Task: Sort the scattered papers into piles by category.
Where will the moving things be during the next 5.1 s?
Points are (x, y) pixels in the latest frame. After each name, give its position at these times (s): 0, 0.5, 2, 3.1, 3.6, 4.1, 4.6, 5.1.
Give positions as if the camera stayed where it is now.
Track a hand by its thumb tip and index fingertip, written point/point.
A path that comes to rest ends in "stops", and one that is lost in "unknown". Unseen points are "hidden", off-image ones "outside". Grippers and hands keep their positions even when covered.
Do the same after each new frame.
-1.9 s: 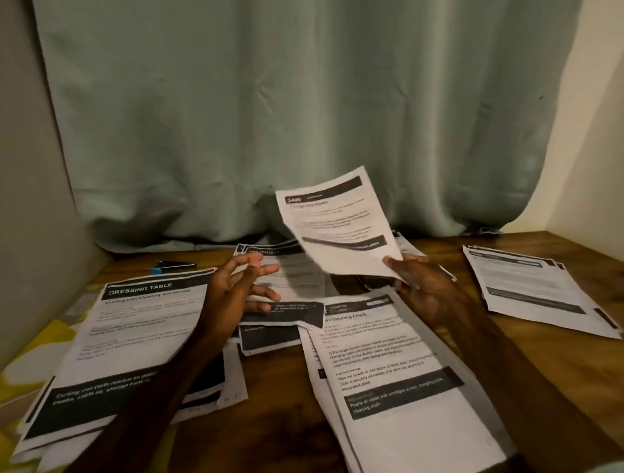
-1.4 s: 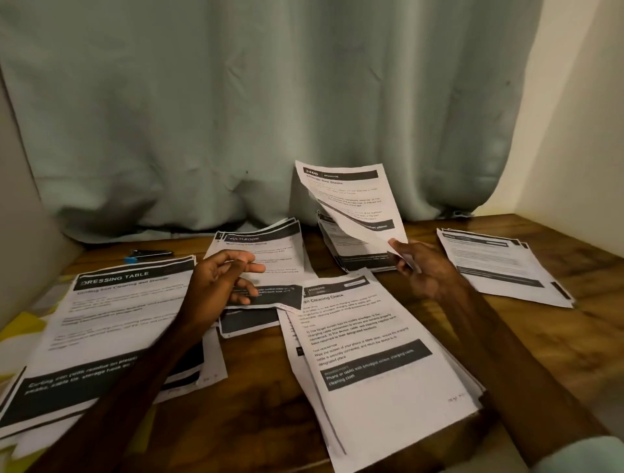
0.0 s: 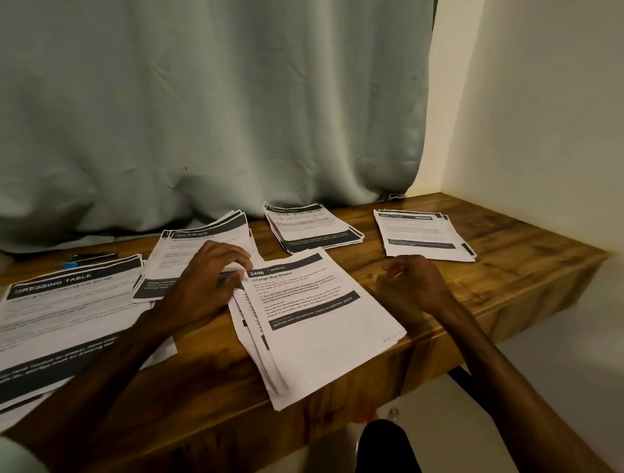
3565 Retrieve Medication page: (422, 235) (422, 235) (407, 211) (393, 222) (374, 209) (338, 293) (324, 317) (320, 319)
left hand: (244, 274)/(251, 268) (363, 262)/(364, 257) (384, 233)/(379, 232) (367, 220)/(353, 214) (344, 194)/(344, 194) (288, 165)/(293, 166) (319, 203)/(321, 204) (355, 246)/(356, 247)
right hand: (377, 281)/(384, 271) (417, 251)/(436, 243) (425, 222)/(425, 217) (422, 225)/(419, 221) (400, 218)/(397, 216) (358, 264)/(360, 267) (340, 278)/(342, 272) (388, 256)/(400, 246)

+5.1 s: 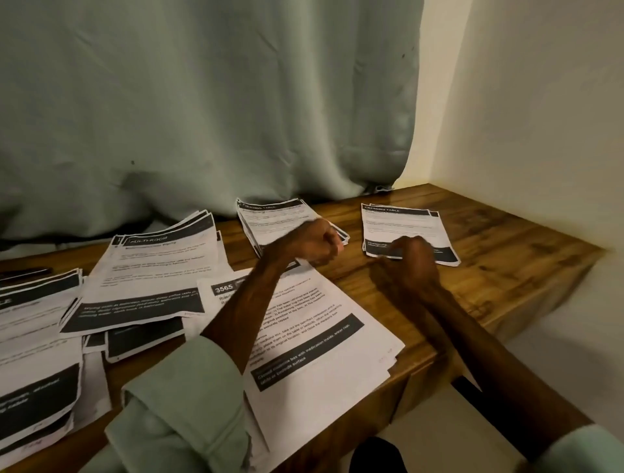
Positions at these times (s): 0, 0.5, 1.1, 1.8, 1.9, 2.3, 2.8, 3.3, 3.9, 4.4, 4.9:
bunch of Dressing Table pages (jewelry page on top): (408, 230) (405, 232) (409, 190) (331, 226) (331, 224) (335, 227) (342, 213) (333, 227) (336, 219) (341, 221) (274, 175)
left hand: (339, 252)/(340, 253) (346, 270)/(347, 268) (353, 232)/(349, 247) (304, 214)/(300, 206) (303, 217)/(299, 208) (297, 211)/(297, 211) (274, 195)/(279, 200) (266, 191)/(271, 191) (278, 190)/(288, 193) (298, 181)/(317, 188) (244, 160)/(244, 159)
right hand: (376, 262)/(389, 249) (414, 246)/(441, 240) (431, 223)/(438, 219) (366, 210)/(366, 211) (366, 211)/(367, 211) (372, 216)/(372, 214) (395, 218)/(394, 217) (375, 218)/(372, 217) (377, 215)/(375, 215) (373, 215)/(374, 215) (320, 175)/(326, 170)

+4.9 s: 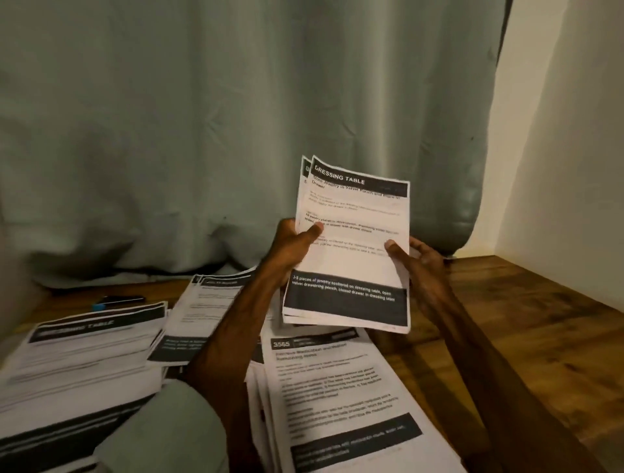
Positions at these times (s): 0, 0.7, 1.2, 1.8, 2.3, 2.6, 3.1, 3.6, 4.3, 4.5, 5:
bunch of Dressing Table pages (jewelry page on top): (351, 246) (228, 279) (227, 284) (214, 265) (193, 264) (196, 263) (201, 273) (239, 315) (228, 328) stops
left hand: (321, 226)/(321, 225) (201, 269)/(197, 266) (201, 277)/(196, 274) (196, 271)/(199, 268) (190, 281)/(198, 278) (191, 280)/(199, 280) (193, 280)/(196, 283) (205, 307)/(205, 291) (266, 317)/(267, 306) (276, 329)/(278, 322) (274, 329)/(278, 320)
right hand: (389, 245)/(394, 240) (340, 306)/(338, 302) (371, 295)/(366, 289) (374, 290)/(369, 283) (352, 291)/(345, 288) (349, 292)/(342, 289) (346, 293)/(338, 290) (345, 293)/(337, 291) (361, 287)/(355, 282) (367, 287)/(360, 287) (357, 382)/(385, 355)

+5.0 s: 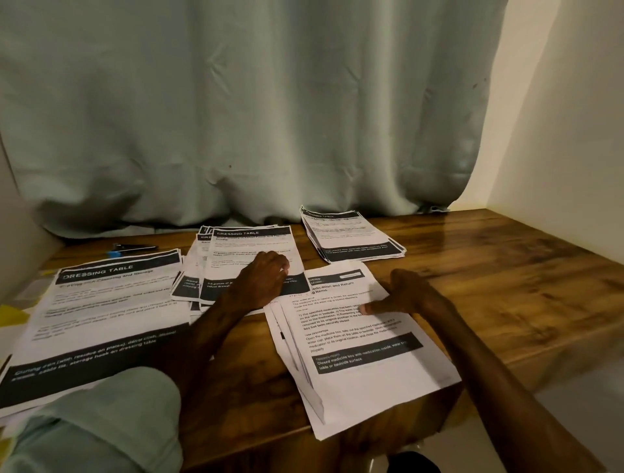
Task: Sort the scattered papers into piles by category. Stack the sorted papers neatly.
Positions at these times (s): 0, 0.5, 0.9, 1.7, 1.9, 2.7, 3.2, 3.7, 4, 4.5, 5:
3565 Retrieve Medication page: (361, 336) (362, 335) (362, 333) (387, 329) (410, 310) (354, 387) (326, 415) (319, 401) (321, 349) (315, 318) (301, 324)
stack of numbered bedroom pages: (291, 351) (291, 351) (290, 350) (324, 345) (343, 313) (347, 398) (322, 427) (315, 410) (316, 357) (312, 322) (297, 327)
left hand: (283, 271)/(285, 263) (280, 271)/(285, 262) (278, 272)/(284, 261) (280, 268)/(285, 262) (283, 271)/(287, 266) (303, 339)/(290, 317) (269, 373)/(266, 364) (260, 358)/(267, 355) (268, 310)/(272, 301) (278, 286)/(274, 269) (263, 282)/(257, 267)
right hand: (361, 310)/(385, 290) (358, 309)/(375, 293) (347, 315)/(359, 284) (391, 291)/(394, 281) (431, 280)/(434, 274) (396, 363)/(391, 336) (370, 370)/(366, 348) (358, 361)/(357, 340) (350, 311)/(347, 294) (330, 269)/(333, 246) (307, 260)/(300, 251)

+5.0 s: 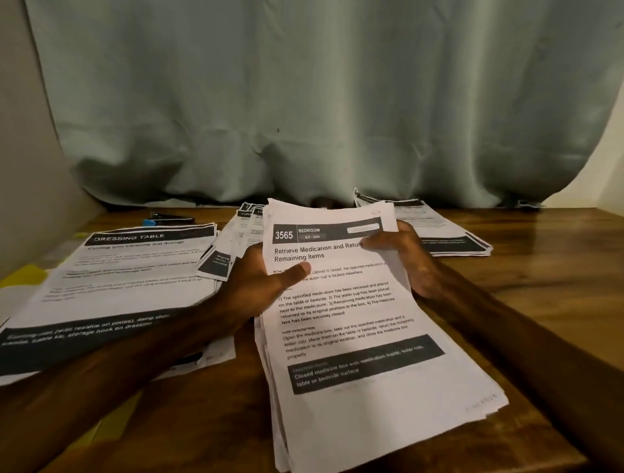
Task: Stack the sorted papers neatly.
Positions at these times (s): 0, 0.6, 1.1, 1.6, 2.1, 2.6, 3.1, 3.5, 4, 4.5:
3406 Change Bed Sheets page: hidden hidden hidden hidden (259, 272) (257, 271) (260, 262) (273, 173) hidden hidden
3565 Retrieve Medication page: (351, 327) (347, 305) (345, 302) (346, 283) (348, 272) (349, 266) (353, 271) (353, 282) (346, 288) (331, 285)
stack of numbered bedroom pages: (346, 330) (342, 308) (338, 305) (329, 289) (321, 286) (316, 279) (315, 279) (304, 268) (318, 279) (326, 286)
left hand: (307, 266)/(301, 248) (300, 256)/(290, 237) (289, 239)/(287, 232) (281, 226)/(276, 219) (270, 228)/(271, 218) (264, 222)/(267, 218) (264, 213)/(269, 214) (256, 208)/(265, 210) (268, 212)/(279, 216) (283, 233)/(281, 224)
right hand: (365, 245)/(357, 232) (363, 232)/(360, 221) (363, 229)/(361, 220) (373, 225)/(372, 218) (376, 224)/(374, 219) (386, 214)/(386, 211) (387, 215)/(383, 206) (390, 212)/(386, 205) (369, 222)/(369, 209) (368, 218)/(363, 217)

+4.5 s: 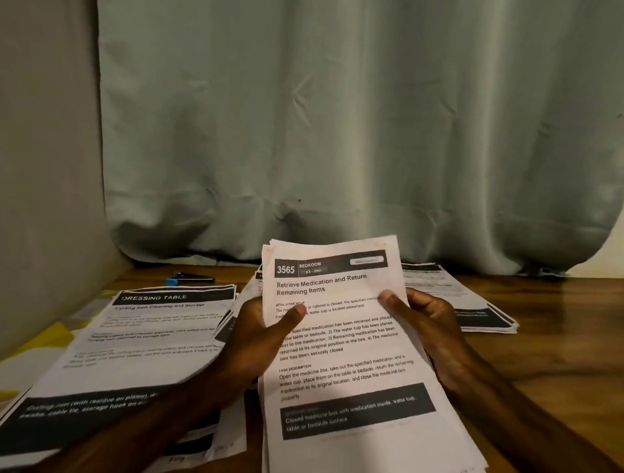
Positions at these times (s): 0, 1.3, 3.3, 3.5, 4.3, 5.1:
3406 Change Bed Sheets page: hidden (432, 351) (323, 364) (329, 353) (337, 351) (340, 358)
3565 Retrieve Medication page: (349, 366) (332, 359) hidden hidden hidden hidden
stack of numbered bedroom pages: (343, 366) (332, 361) hidden (351, 353) (418, 345) (448, 350)
left hand: (301, 307)/(300, 296) (287, 303)/(288, 297) unknown
right hand: (387, 296)/(381, 291) (410, 293)/(409, 288) (365, 323)/(369, 308) (372, 317)/(378, 302) (425, 283)/(417, 268) (432, 278)/(425, 274)

